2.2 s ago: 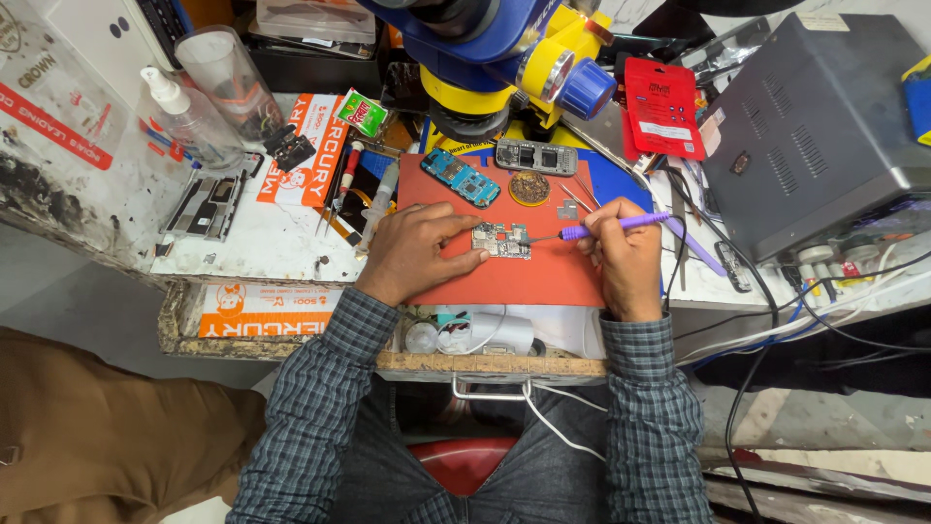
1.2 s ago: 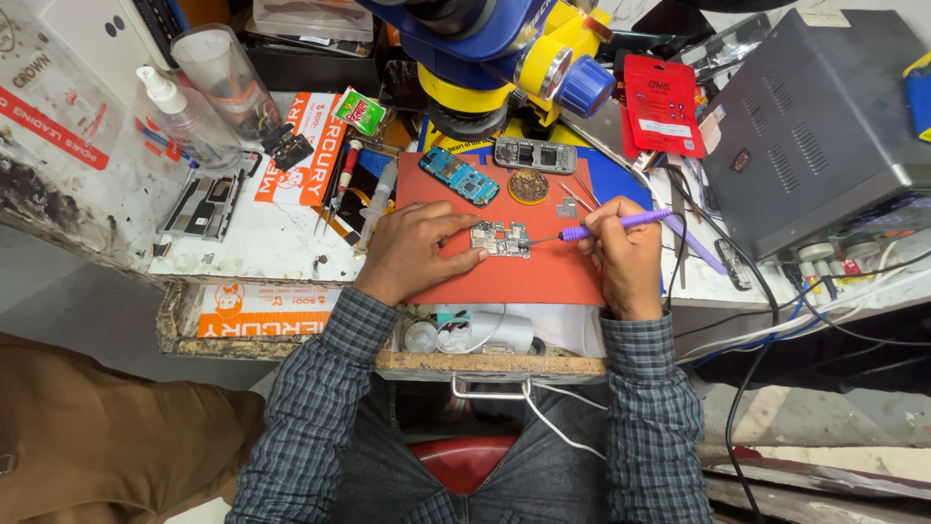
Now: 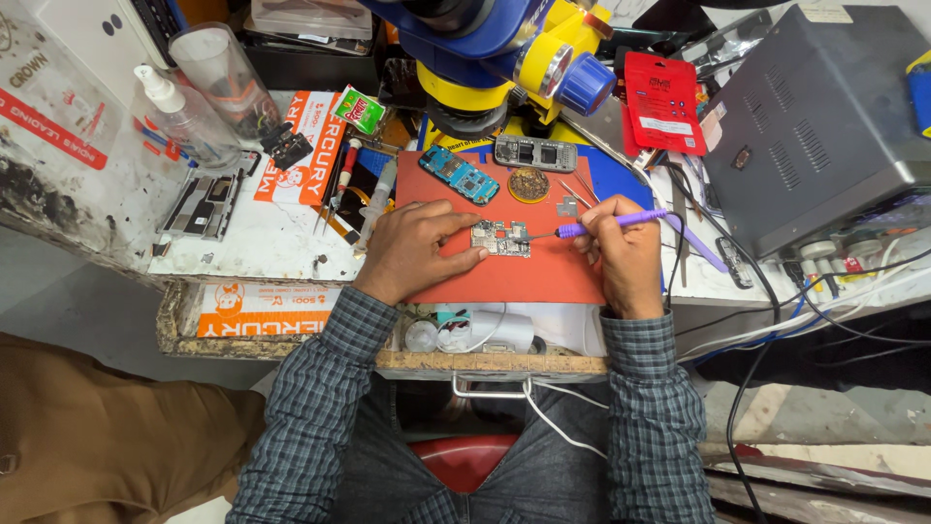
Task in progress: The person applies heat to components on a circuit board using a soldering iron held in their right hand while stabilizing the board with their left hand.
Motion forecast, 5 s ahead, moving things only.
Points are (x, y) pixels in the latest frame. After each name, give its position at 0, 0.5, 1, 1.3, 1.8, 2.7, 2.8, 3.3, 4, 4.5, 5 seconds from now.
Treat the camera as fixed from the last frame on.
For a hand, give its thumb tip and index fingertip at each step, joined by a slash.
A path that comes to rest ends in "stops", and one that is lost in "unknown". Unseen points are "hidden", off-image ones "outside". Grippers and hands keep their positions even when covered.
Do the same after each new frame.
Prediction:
purple soldering iron: (608, 223) (608, 223) (609, 224) (609, 223) (607, 223) (622, 221) (628, 217) (624, 220) (617, 226) (612, 228) (601, 233)
left hand: (485, 254)/(473, 221) (485, 253)/(474, 222) (486, 253)/(475, 220) (486, 253)/(476, 221) (486, 253)/(476, 220) (489, 253)/(479, 220) (489, 254)/(478, 222) (491, 256)/(473, 227) (495, 268)/(473, 223) (492, 277)/(457, 247) (486, 276)/(482, 210)
right hand: (599, 217)/(589, 223) (598, 218)/(588, 223) (597, 216)/(588, 223) (594, 217)/(587, 223) (593, 217)/(586, 223) (611, 213)/(602, 220) (614, 205)/(608, 216) (611, 204)/(602, 218) (602, 218)/(599, 222) (594, 220)/(593, 225) (579, 225)/(584, 231)

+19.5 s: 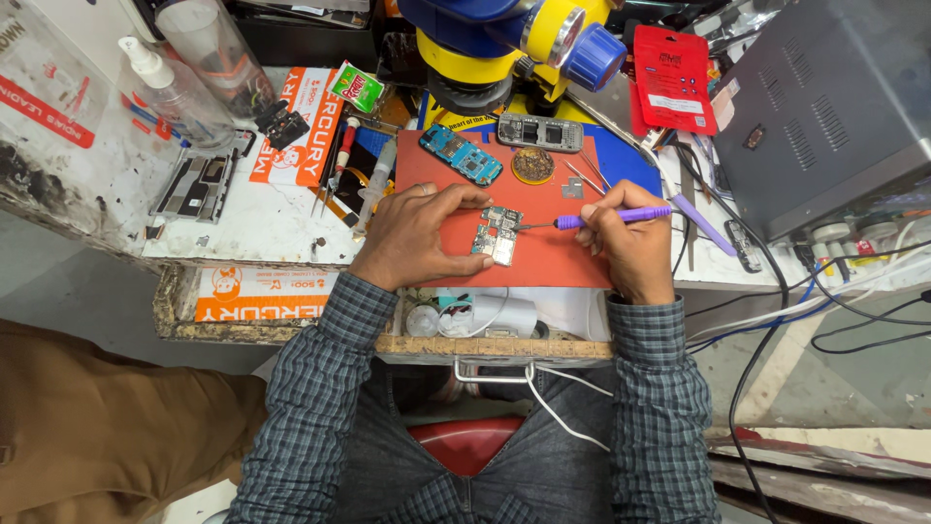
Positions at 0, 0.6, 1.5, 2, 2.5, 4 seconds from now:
left hand: (487, 264)/(480, 199) (487, 264)/(479, 200) (487, 265)/(479, 201) (487, 265)/(479, 199) (487, 265)/(480, 199) (494, 256)/(477, 178)

